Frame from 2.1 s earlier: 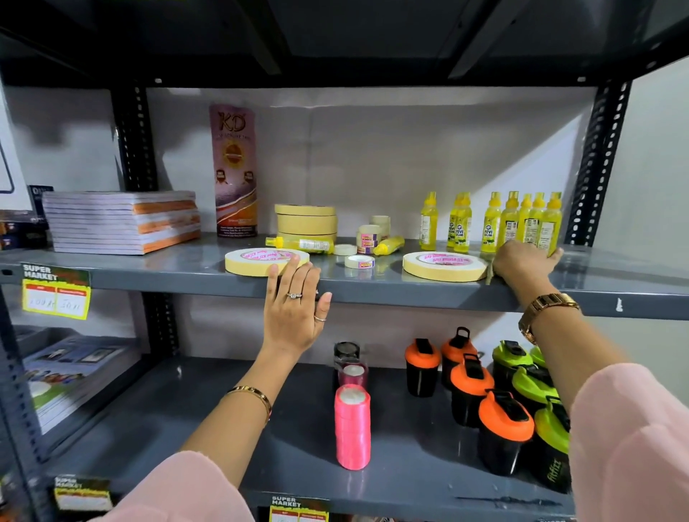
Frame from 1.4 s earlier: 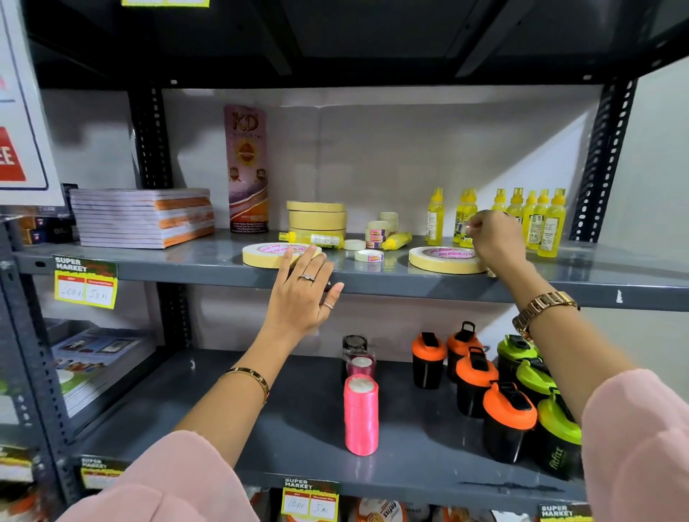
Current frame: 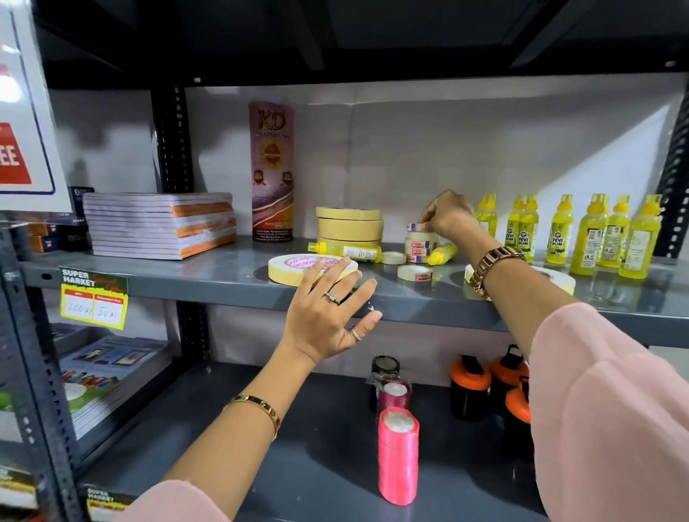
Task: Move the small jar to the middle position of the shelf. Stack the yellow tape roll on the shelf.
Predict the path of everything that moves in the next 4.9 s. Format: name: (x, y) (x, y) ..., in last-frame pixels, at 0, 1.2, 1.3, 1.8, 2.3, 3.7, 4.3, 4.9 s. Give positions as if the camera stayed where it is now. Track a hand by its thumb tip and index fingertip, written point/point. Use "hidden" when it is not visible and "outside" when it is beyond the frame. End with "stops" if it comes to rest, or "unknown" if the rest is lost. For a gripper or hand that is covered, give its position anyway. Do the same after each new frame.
yellow tape roll with pink label: (544, 281) (544, 281) (544, 281) (544, 281) (514, 286) (368, 188) (343, 203) (349, 203)
left hand: (378, 302)/(369, 277) (377, 303)/(368, 277) (377, 302)/(368, 276) (378, 303)/(368, 277) (374, 305)/(367, 278) (341, 281)/(316, 258) stops
right hand: (431, 221)/(424, 221) (426, 235)/(428, 236) (428, 235)/(429, 236) (431, 228)/(424, 223) (460, 244)/(479, 248) (378, 199)/(369, 184) (361, 204)/(351, 207) (384, 204)/(375, 196)

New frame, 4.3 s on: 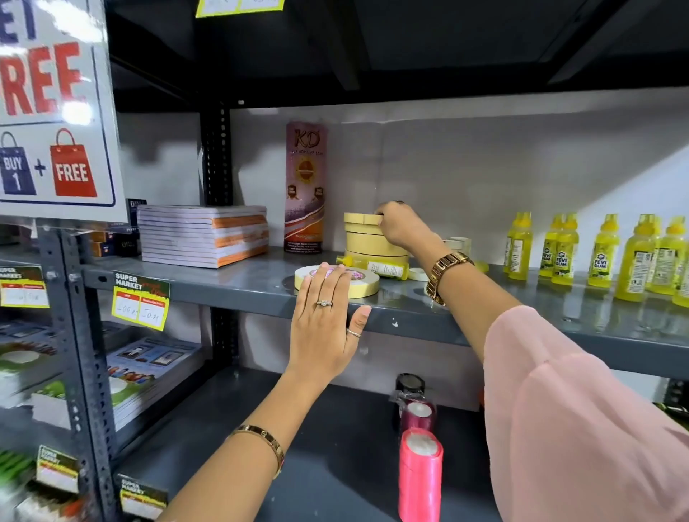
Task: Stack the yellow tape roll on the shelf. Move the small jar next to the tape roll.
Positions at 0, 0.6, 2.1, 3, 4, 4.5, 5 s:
small white tape roll with label: (442, 292) (442, 292) (448, 269) (449, 239) stops
left hand: (365, 295)/(344, 272) (367, 298)/(347, 272) (401, 308)/(386, 295) (397, 310)/(383, 304) (404, 311)/(390, 275) stops
right hand: (389, 220)/(380, 222) (413, 220)/(404, 212) (444, 268)/(453, 267) (439, 237)/(460, 235) (492, 270)/(478, 259) (493, 271)/(478, 262) (497, 261)/(485, 257)

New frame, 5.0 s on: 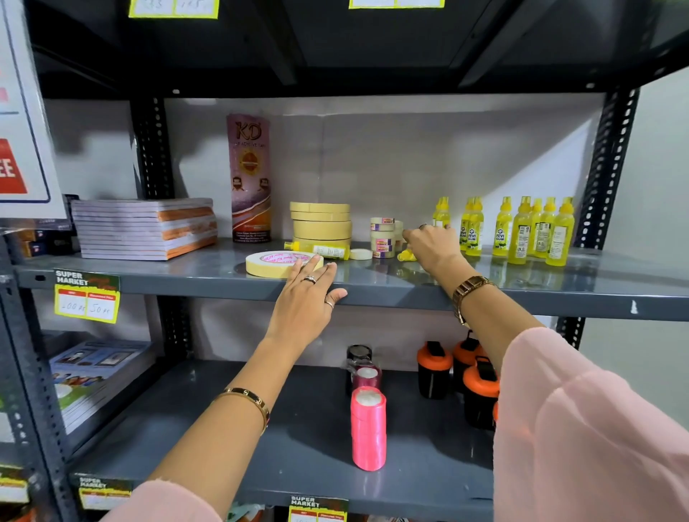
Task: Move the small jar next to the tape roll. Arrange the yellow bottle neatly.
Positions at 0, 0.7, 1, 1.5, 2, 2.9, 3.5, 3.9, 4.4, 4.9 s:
yellow glue bottle: (409, 254) (447, 245) (468, 240) (493, 238) (490, 239) (492, 240) (492, 234) stops
yellow glue bottle: (321, 250) (321, 250) (321, 250) (321, 250) (321, 250) (321, 250) (321, 250) (321, 250) (325, 253) (392, 214)
left hand: (342, 283)/(331, 255) (342, 283)/(333, 261) (343, 283)/(345, 269) (396, 281)/(388, 270) (397, 287)/(387, 281) (396, 282)/(391, 272) (347, 281)/(332, 249) (324, 284)/(304, 251) (327, 288)/(303, 255) (321, 285)/(308, 251)
right hand: (420, 238)/(412, 236) (437, 232)/(431, 221) (469, 207)/(481, 208) (503, 197)/(506, 201) (497, 199)/(504, 204) (496, 198)/(510, 200) (387, 219)/(392, 217) (333, 233)/(334, 221) (331, 256)/(334, 244) (406, 232)/(410, 225)

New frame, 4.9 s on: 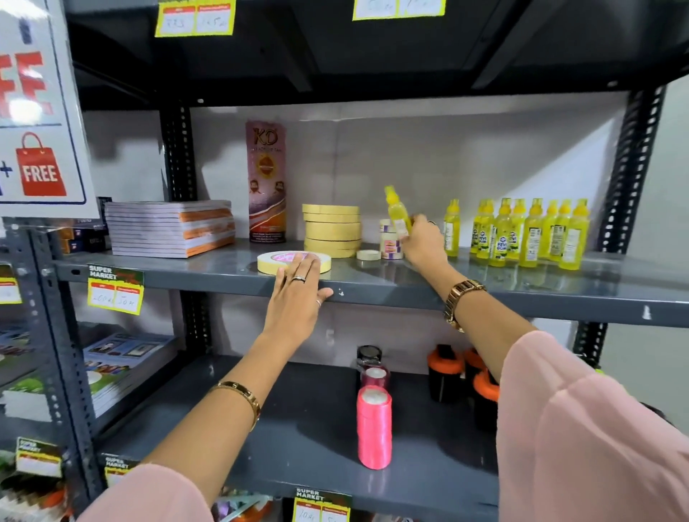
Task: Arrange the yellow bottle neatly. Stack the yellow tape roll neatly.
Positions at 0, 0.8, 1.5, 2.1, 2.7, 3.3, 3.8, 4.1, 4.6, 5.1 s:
small white tape roll: (368, 255) (368, 255) (368, 255) (368, 255) (365, 259) (379, 226) (397, 208) (390, 214) stops
yellow glue bottle: (399, 215) (462, 235) (464, 223) (461, 234) stops
left hand: (327, 283)/(316, 251) (346, 279)/(330, 258) (349, 280)/(330, 251) (323, 274)/(293, 237) (324, 276)/(297, 242) (327, 271)/(312, 238) (333, 275)/(312, 249) (332, 275)/(312, 248) (333, 274)/(311, 247) (337, 278)/(296, 243)
right hand: (413, 233)/(418, 227) (456, 249)/(466, 253) (466, 242)/(467, 223) (368, 251)/(372, 244) (365, 257)/(376, 252) (378, 230)/(383, 234) (390, 209)/(408, 198) (387, 211)/(407, 202) (395, 197)/(410, 190) (383, 218)/(378, 208)

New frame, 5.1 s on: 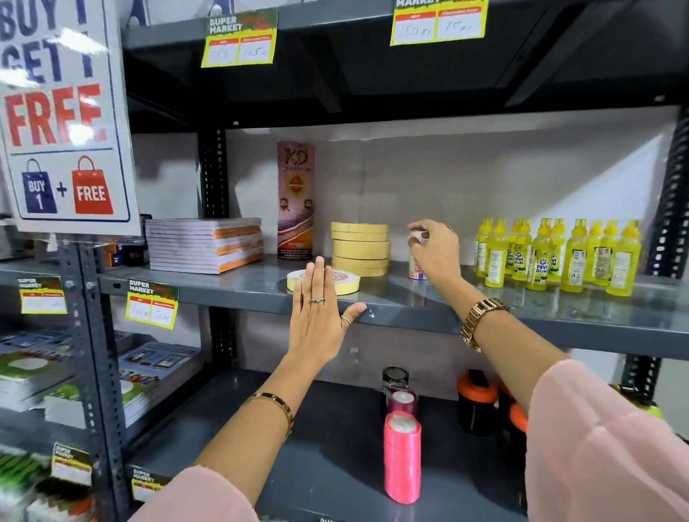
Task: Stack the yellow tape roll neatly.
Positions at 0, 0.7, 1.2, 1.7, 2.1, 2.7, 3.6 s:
yellow tape roll with pink label: (324, 281) (317, 281) (314, 283) (323, 271) (341, 226) (360, 208) (352, 219)
left hand: (368, 301)/(326, 262) (313, 323)/(272, 277) (307, 337)/(273, 279) (308, 341)/(273, 281) (313, 319)/(277, 280) (323, 279)/(313, 284) (314, 281)/(309, 290)
right hand: (414, 238)/(409, 228) (336, 275)/(330, 263) (343, 281)/(337, 290) (345, 270)/(339, 269) (364, 242)/(363, 230) (370, 212)/(371, 209) (348, 218)/(355, 213)

